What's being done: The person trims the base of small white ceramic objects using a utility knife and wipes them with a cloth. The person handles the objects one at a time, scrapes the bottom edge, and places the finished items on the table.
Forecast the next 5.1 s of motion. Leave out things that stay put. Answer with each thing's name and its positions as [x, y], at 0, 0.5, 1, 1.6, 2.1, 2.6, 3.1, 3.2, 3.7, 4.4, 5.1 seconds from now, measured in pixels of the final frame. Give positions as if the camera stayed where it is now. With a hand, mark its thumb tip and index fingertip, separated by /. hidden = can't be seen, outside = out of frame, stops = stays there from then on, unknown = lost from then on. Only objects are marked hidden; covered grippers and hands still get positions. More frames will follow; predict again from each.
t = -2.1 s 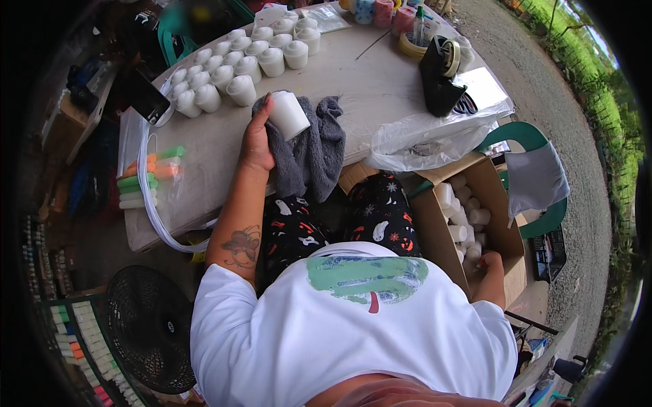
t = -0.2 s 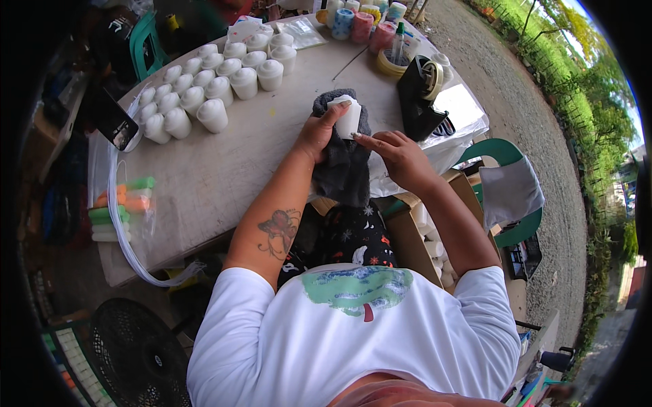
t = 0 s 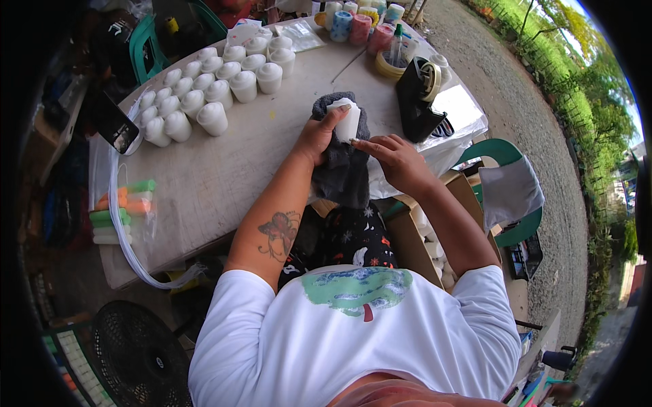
red utility knife: [375, 147] [373, 150] [383, 151] [389, 151] [383, 155] [387, 144] [382, 151] [386, 144] [383, 147] [382, 137] [384, 146]
left hand: [343, 105]/[352, 112] [343, 106]/[352, 113] [347, 109]/[351, 110] [353, 115]/[350, 101] [346, 111]/[348, 108] [341, 108]/[345, 108] [344, 114]/[345, 108] [344, 114]/[345, 109] [341, 115]/[346, 111] [333, 104]/[340, 104] [345, 110]/[342, 107]
right hand: [382, 155]/[355, 142] [380, 157]/[357, 143] [382, 158]/[359, 143] [385, 161]/[359, 147] [381, 164]/[354, 149] [378, 151]/[358, 136] [373, 155]/[356, 146] [373, 153]/[356, 143] [373, 155]/[359, 147] [370, 143]/[360, 131] [369, 157]/[349, 148]

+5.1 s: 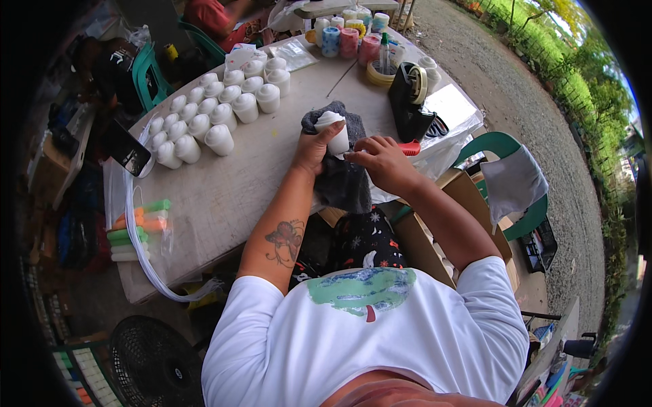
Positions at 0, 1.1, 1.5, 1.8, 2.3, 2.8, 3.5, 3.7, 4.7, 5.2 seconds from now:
white cylindrical ceramic piece: [334, 132] [336, 133] [335, 132] [333, 132] [329, 132] [327, 133] [330, 131] [330, 134] [340, 140] [346, 149]
red utility knife: [381, 152] [382, 151] [381, 149] [384, 148] [385, 143] [388, 147] [382, 133] [377, 143] [450, 198] [485, 210]
left hand: [341, 122]/[339, 119] [335, 121]/[338, 120] [333, 121]/[337, 121] [328, 118]/[335, 120] [319, 119]/[332, 119] [313, 118]/[329, 118] [320, 113]/[330, 117] [323, 114]/[331, 118] [355, 133]/[343, 124] [357, 166]/[344, 131]
right hand: [368, 164]/[348, 157] [371, 158]/[357, 153] [368, 160]/[354, 154] [369, 154]/[358, 147] [364, 144]/[359, 136] [370, 148]/[366, 142] [356, 139]/[349, 132] [358, 154]/[348, 147] [449, 200]/[450, 195] [482, 206]/[485, 203]

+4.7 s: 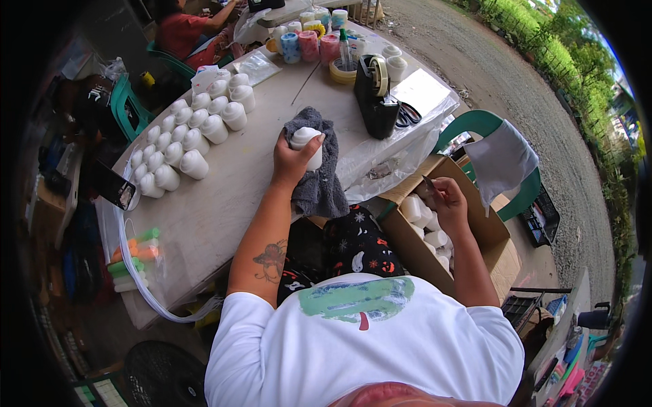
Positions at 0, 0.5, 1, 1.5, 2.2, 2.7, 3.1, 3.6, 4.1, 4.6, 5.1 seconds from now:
white cylindrical ceramic piece: [308, 147] [316, 154] [431, 184] [402, 186] [390, 146] [436, 163] [429, 161] [443, 178] [391, 158] [219, 142] [228, 142]
dark gray cloth: [318, 179] [319, 185] [439, 169] [414, 221] [403, 179] [443, 191] [436, 185] [427, 201] [406, 204] [410, 194] [411, 203]
red utility knife: [433, 187] [473, 194] [476, 185] [381, 137] [353, 132] stops
left hand: [320, 138]/[309, 129] [329, 170]/[311, 137] [429, 200]/[426, 162] [419, 197]/[399, 170] [411, 158]/[394, 137] [440, 157]/[434, 149] [442, 162]/[440, 157] [445, 172]/[443, 159] [412, 195]/[414, 180] [410, 227]/[417, 206] [412, 180]/[418, 174]
right hand: [431, 190]/[432, 184] [469, 190]/[472, 187] [468, 190]/[470, 181] [358, 139]/[349, 132] [406, 198]/[410, 182] [454, 188]/[460, 181] [452, 159]/[453, 159] [446, 195]/[455, 156] [382, 179]/[396, 136] [228, 163]/[211, 133] [451, 173]/[454, 157]

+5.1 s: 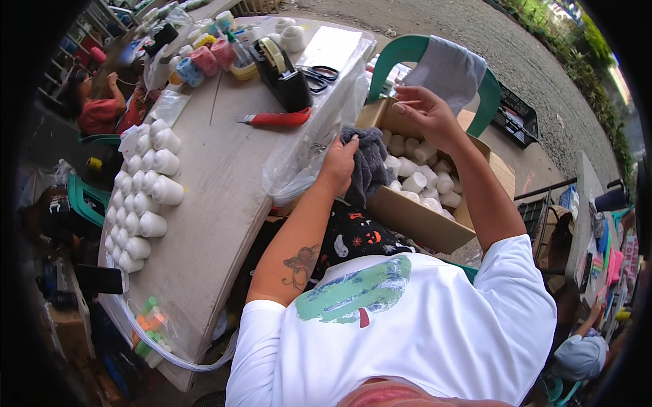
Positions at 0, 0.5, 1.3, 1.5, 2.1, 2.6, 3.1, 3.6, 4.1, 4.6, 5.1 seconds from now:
white cylindrical ceramic piece: hidden hidden hidden hidden hidden hidden hidden [435, 136] [387, 132] [381, 126] [355, 131]
dark gray cloth: [368, 161] [380, 159] [348, 158] [344, 158] [363, 165] [363, 167] [365, 167] [371, 159] [379, 166] [379, 161] [354, 156]
left hand: [358, 137]/[362, 129] [398, 163]/[404, 147] [365, 158]/[369, 142] [361, 156]/[365, 142] [383, 163]/[388, 158] [377, 166]/[382, 160] [369, 167]/[374, 158] [385, 160]/[389, 145] [397, 142]/[395, 117] [389, 149]/[389, 126] [363, 132]/[370, 113]
right hand: [390, 114]/[388, 96] [431, 143]/[430, 134] [388, 181]/[377, 155] [384, 163]/[376, 146] [452, 190]/[451, 180] [452, 191]/[450, 182] [454, 197]/[453, 183] [436, 155]/[435, 124] [385, 161]/[384, 110] [404, 134]/[383, 137] [373, 144]/[375, 133]

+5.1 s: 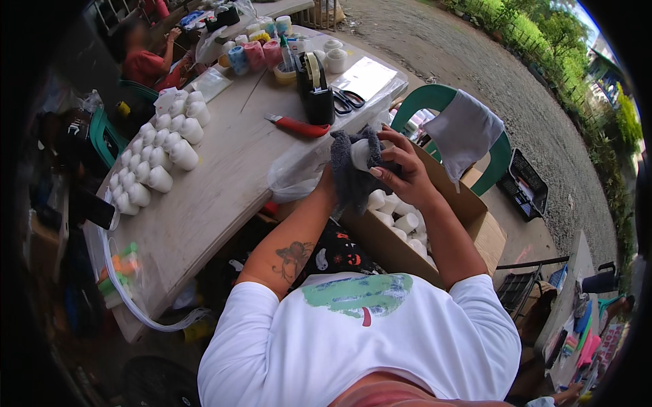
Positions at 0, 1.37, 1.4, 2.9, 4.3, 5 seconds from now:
white cylindrical ceramic piece: [362, 155] hidden hidden [402, 136] [227, 176] [334, 161]
dark gray cloth: [354, 177] [379, 151] [379, 150] [362, 153] [261, 160] [261, 160]
red utility knife: [298, 126] [298, 126] [298, 126] [298, 126] [298, 122] [379, 173]
left hand: [369, 158]/[380, 143] [383, 148]/[373, 134] [384, 151]/[370, 133] [357, 140]/[361, 129] [206, 191]/[237, 166] [348, 170]/[336, 150]
right hand: [373, 170]/[378, 161] [393, 132]/[386, 129] [392, 127]/[382, 127] [401, 125]/[408, 119] [298, 126]/[298, 122] [370, 179]/[372, 175]

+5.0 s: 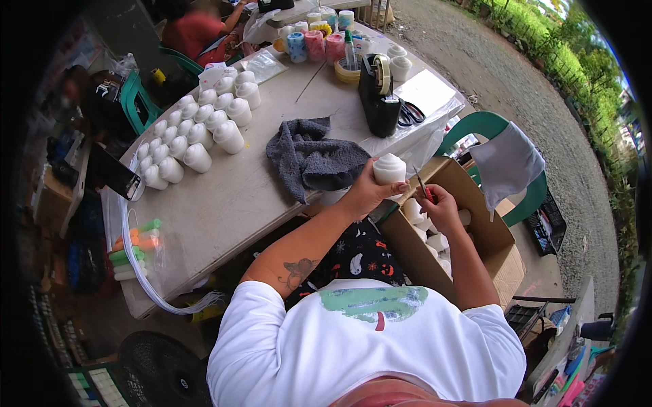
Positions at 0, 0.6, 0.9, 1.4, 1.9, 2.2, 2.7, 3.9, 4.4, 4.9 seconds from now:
white cylindrical ceramic piece: [389, 173] [393, 168] [385, 181] [407, 196] [433, 204] [426, 232] [438, 210] [430, 210] [449, 200] [453, 210]
red utility knife: [425, 190] [436, 199] [431, 189] [450, 196] [477, 234] [472, 254] [473, 236] [466, 229] [494, 237] [494, 237]
left hand: [403, 186]/[392, 162] [404, 180]/[393, 159] [399, 193]/[388, 173] [413, 208]/[412, 181] [446, 212]/[433, 189] [438, 241]/[430, 220] [447, 226]/[440, 202] [438, 224]/[431, 200] [458, 216]/[454, 186] [460, 226]/[460, 197]
right hand: [417, 195]/[418, 191] [426, 198]/[426, 186] [421, 190]/[419, 181] [441, 196]/[439, 183] [475, 235]/[473, 216] [474, 236]/[470, 224] [482, 225]/[472, 216] [470, 219]/[460, 218] [478, 235]/[484, 222] [475, 234]/[479, 223]

